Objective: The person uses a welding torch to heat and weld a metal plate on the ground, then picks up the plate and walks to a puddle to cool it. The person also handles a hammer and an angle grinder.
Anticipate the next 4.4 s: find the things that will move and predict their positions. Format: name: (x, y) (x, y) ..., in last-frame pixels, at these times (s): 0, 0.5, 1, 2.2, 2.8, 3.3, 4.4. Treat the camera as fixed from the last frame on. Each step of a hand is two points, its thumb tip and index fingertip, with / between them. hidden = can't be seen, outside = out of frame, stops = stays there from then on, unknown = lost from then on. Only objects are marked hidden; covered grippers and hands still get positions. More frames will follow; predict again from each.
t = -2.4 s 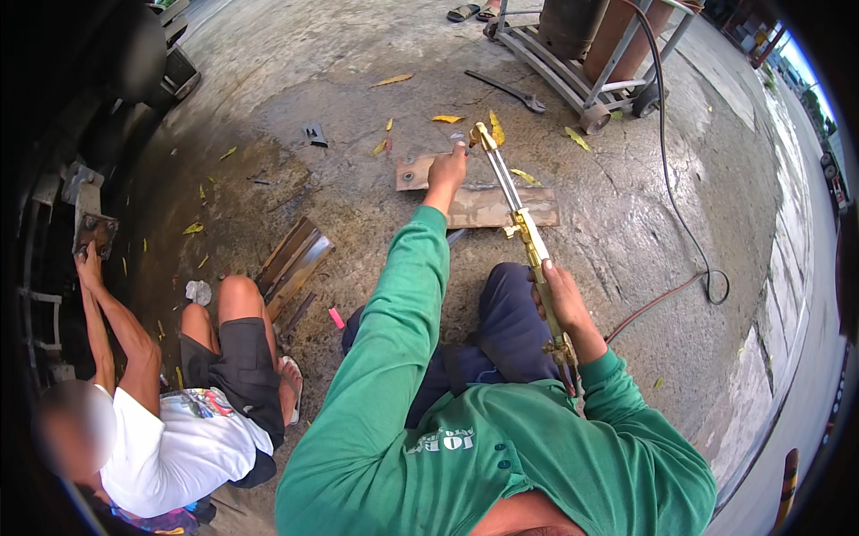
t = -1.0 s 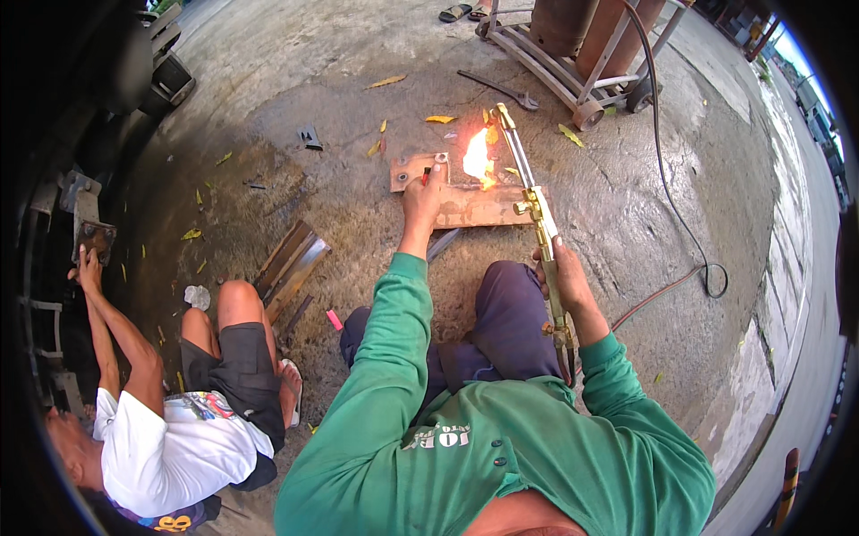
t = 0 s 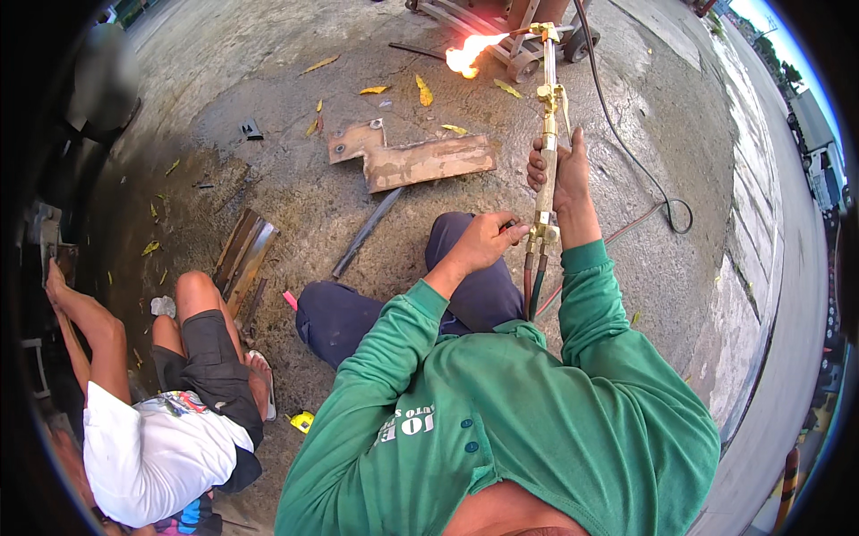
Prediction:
brass cutting torch: (549, 141) (555, 144) (551, 135) (572, 157) (559, 150) (558, 144) (527, 147)
red lighter: (509, 226) hidden hidden (419, 229) (388, 417) hidden hidden
left hand: (526, 229)/(517, 231) (524, 203)/(519, 205) (560, 92)/(540, 97) (412, 221)/(415, 202) (391, 425)/(382, 421) (379, 371)/(368, 371) (518, 247)/(523, 232)
right hand: (581, 130)/(537, 145) (587, 136)/(544, 150) (582, 139)/(537, 156) (596, 145)/(558, 161) (579, 139)/(546, 156) (576, 137)/(545, 156) (564, 125)/(515, 150)

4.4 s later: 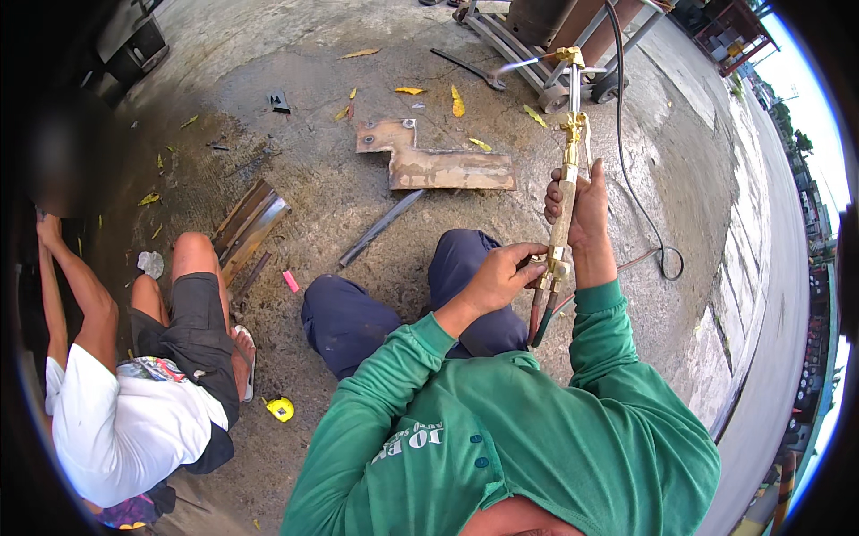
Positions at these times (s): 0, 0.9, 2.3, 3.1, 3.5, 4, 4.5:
brass cutting torch: (568, 174) (565, 95) (476, 162) (453, 195) (455, 200) stops
left hand: (545, 263)/(550, 250) (528, 224)/(524, 201) (471, 152)/(456, 138) (450, 170)/(451, 170) (454, 172)/(453, 178) stops
right hand: (601, 161)/(554, 174) (604, 98)/(549, 111) (493, 159)/(465, 171) (469, 203)/(441, 214) stops

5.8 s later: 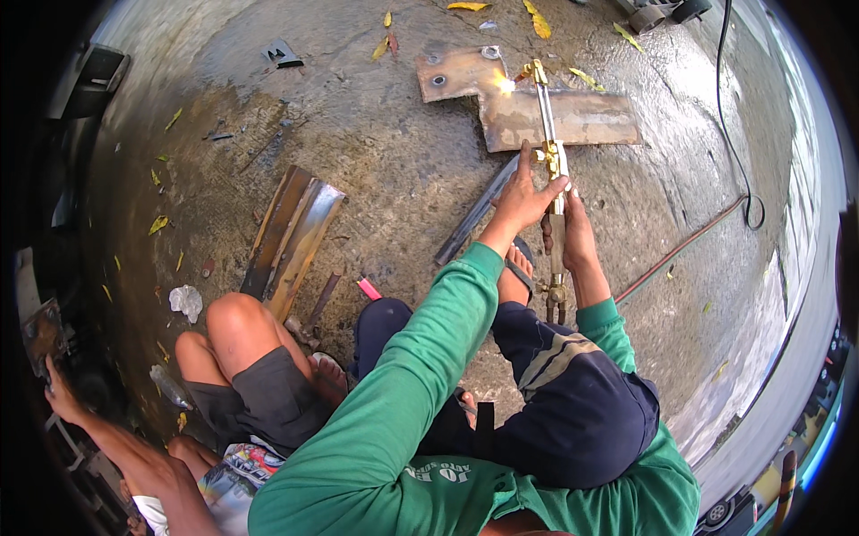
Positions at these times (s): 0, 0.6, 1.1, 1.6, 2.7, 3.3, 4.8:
brass cutting torch: (556, 181) (556, 185) (556, 186) (515, 190) (492, 194) (491, 186) (488, 188)
left hand: (567, 182)/(518, 144) (555, 169)/(531, 159) (553, 168)/(537, 179) (506, 179)/(521, 181) (475, 187)/(495, 180) (474, 178)/(495, 171) (473, 182)/(491, 177)
right hand: (574, 191)/(546, 206) (573, 193)/(545, 211) (576, 192)/(546, 211) (518, 236)/(528, 215) (487, 219)/(490, 227) (486, 207)/(492, 219) (484, 209)/(489, 223)

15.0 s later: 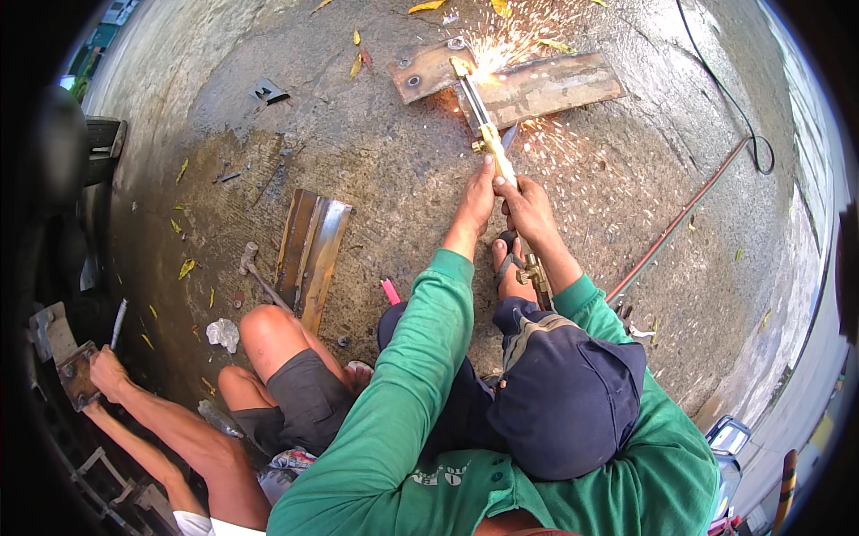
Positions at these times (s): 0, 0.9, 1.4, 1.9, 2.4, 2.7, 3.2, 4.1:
brass cutting torch: (501, 157) (504, 155) (506, 154) (507, 152) (529, 129) (601, 120) (711, 155) (614, 210)
left hand: (486, 155)/(505, 156) (489, 153)/(509, 155) (492, 152)/(510, 155) (493, 149)/(512, 153) (484, 241)/(489, 238) (562, 233)/(558, 220) (665, 296)/(656, 263) (605, 205)/(564, 190)
right hand: (498, 180)/(502, 194) (501, 179)/(504, 193) (503, 178)/(505, 192) (505, 173)/(506, 187) (553, 147)/(527, 166) (647, 130)/(582, 139) (755, 151)/(689, 136) (622, 279)/(608, 258)

